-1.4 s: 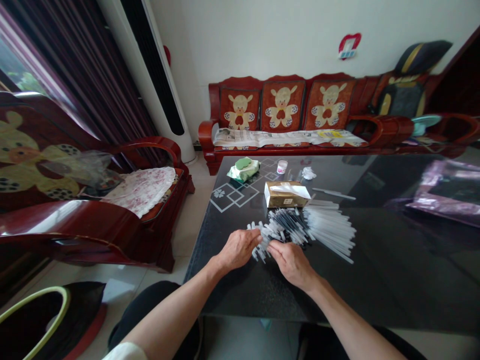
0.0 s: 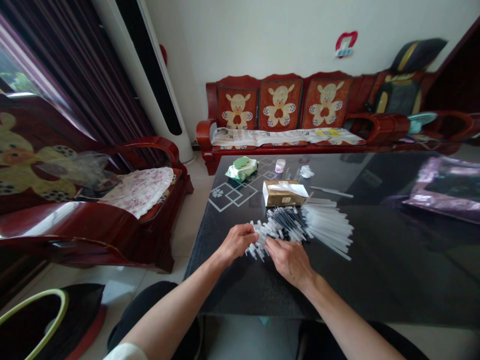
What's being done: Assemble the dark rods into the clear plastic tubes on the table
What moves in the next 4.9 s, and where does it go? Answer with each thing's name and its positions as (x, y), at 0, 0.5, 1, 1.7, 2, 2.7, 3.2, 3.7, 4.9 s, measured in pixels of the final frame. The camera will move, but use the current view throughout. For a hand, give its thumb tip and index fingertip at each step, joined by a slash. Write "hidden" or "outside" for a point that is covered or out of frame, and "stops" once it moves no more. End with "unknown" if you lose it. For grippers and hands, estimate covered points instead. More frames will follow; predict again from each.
clear plastic pen tube: hidden hidden hidden hidden hidden hidden hidden (325, 229) (279, 260)
left hand: (258, 235)/(253, 243) (261, 241)/(258, 249) (257, 235)/(251, 246) (264, 245)/(260, 253) (261, 240)/(258, 249) (260, 240)/(257, 248) (235, 214)/(234, 224) (242, 236)/(246, 235) (263, 240)/(265, 239)
right hand: (266, 246)/(267, 251) (265, 248)/(264, 263) (265, 247)/(266, 252) (267, 248)/(266, 265) (265, 249)/(266, 265) (267, 246)/(268, 262) (282, 238)/(284, 250) (323, 226)/(324, 234) (269, 247)/(264, 250)

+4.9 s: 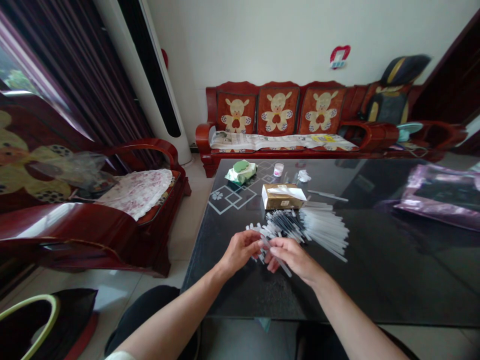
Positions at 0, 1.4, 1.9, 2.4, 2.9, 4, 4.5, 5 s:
clear plastic pen tube: (280, 261) (290, 227) (290, 230) (290, 231) (271, 244) (286, 237) (264, 247) (262, 261)
thin dark rod: hidden hidden hidden hidden (248, 224) (274, 243) hidden hidden
left hand: (264, 242)/(265, 241) (259, 242)/(259, 237) (256, 243)/(260, 240) (259, 237)/(260, 236) (257, 230)/(257, 235) (271, 244)/(273, 256) (249, 227)/(259, 235) (263, 236)/(263, 248)
right hand: (270, 248)/(264, 252) (291, 234)/(290, 237) (294, 235)/(295, 238) (286, 236)/(289, 242) (272, 236)/(271, 248) (290, 226)/(285, 235) (260, 244)/(254, 256) (258, 245)/(259, 266)

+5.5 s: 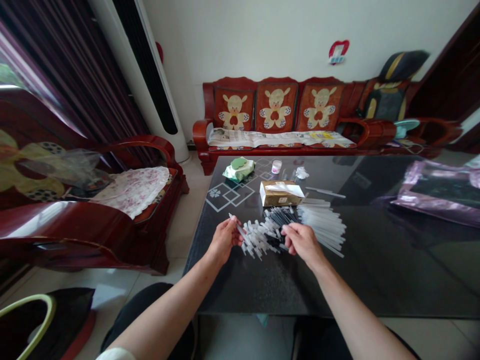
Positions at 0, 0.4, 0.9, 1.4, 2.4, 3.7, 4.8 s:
left hand: (238, 216)/(240, 225) (239, 218)/(242, 226) (240, 218)/(242, 226) (240, 219)/(242, 226) (242, 219)/(243, 225) (246, 221)/(244, 224) (246, 221)/(245, 225)
right hand: (283, 227)/(282, 236) (284, 242)/(283, 247) (276, 246)/(271, 245) (273, 242)/(272, 242) (263, 245)/(264, 245) (267, 236)/(266, 241) (266, 238)/(265, 245)

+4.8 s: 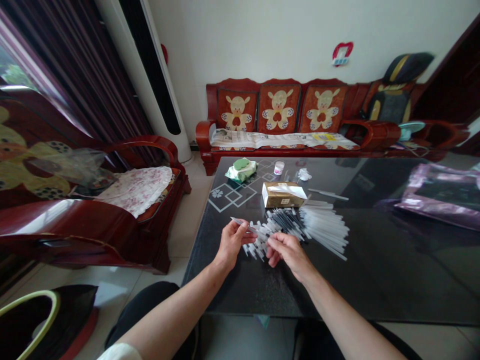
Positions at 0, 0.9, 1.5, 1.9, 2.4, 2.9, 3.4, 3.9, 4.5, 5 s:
clear plastic pen tube: (249, 227) (250, 227) (251, 228) (253, 228) (267, 223) (268, 223) (258, 232) stops
small clear pen tip: hidden hidden hidden hidden hidden (241, 238) (235, 219) (240, 225) (237, 222) (240, 225)
left hand: (249, 222)/(247, 225) (249, 222)/(247, 225) (249, 222)/(248, 225) (251, 223)/(249, 226) (239, 224)/(240, 222) (239, 239)/(242, 239) (235, 220)/(237, 219) (236, 225)/(240, 223) (236, 213)/(239, 219) (241, 222)/(238, 220)
right hand: (268, 239)/(268, 246) (270, 234)/(266, 247) (268, 237)/(264, 245) (269, 235)/(263, 244) (277, 232)/(274, 238) (278, 232)/(276, 238) (272, 240)/(270, 242) stops

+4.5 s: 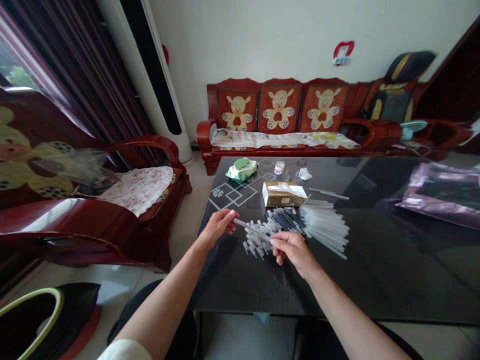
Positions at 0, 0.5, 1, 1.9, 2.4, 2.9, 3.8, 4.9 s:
left hand: (236, 211)/(239, 218) (241, 220)/(239, 219) (242, 220)/(239, 221) (240, 216)/(238, 221) (240, 218)/(239, 217) (240, 217)/(239, 218) (242, 217)/(243, 216) (244, 216)/(244, 223)
right hand: (271, 239)/(268, 241) (271, 239)/(268, 241) (271, 240)/(268, 242) (272, 239)/(268, 241) (272, 239)/(268, 242) (270, 241)/(267, 240) (272, 242)/(272, 251) (269, 243)/(271, 255)

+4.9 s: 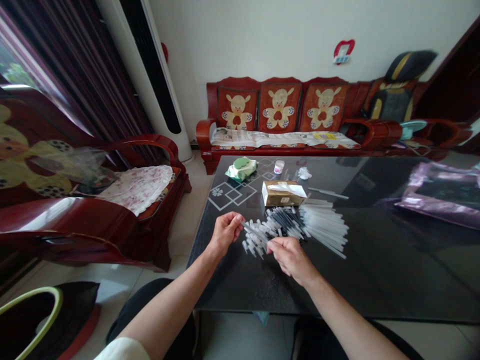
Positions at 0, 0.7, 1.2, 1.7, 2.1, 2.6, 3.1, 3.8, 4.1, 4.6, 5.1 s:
clear plastic pen tube: (257, 234) (254, 233) (251, 228) (232, 217) (223, 217) (225, 212) (222, 214) stops
clear plastic pen tube: hidden hidden hidden hidden hidden hidden hidden hidden (314, 231) (286, 245) (283, 247)
left hand: (243, 215)/(244, 222) (248, 223)/(248, 218) (255, 229)/(257, 227) (238, 217)/(235, 218) (227, 215)/(225, 222) (230, 220)/(234, 214) (229, 215)/(230, 217) (239, 224)/(243, 218) (243, 231)/(247, 225) (242, 243)/(246, 240) (245, 247)/(246, 243)
right hand: (269, 242)/(270, 254) (267, 240)/(265, 250) (262, 239)/(260, 251) (263, 242)/(260, 252) (264, 242)/(261, 252) (286, 229)/(280, 235) (322, 233)/(320, 234) (319, 237)/(320, 238) (314, 229)/(315, 229) (285, 237)/(285, 243) (282, 239)/(280, 242)

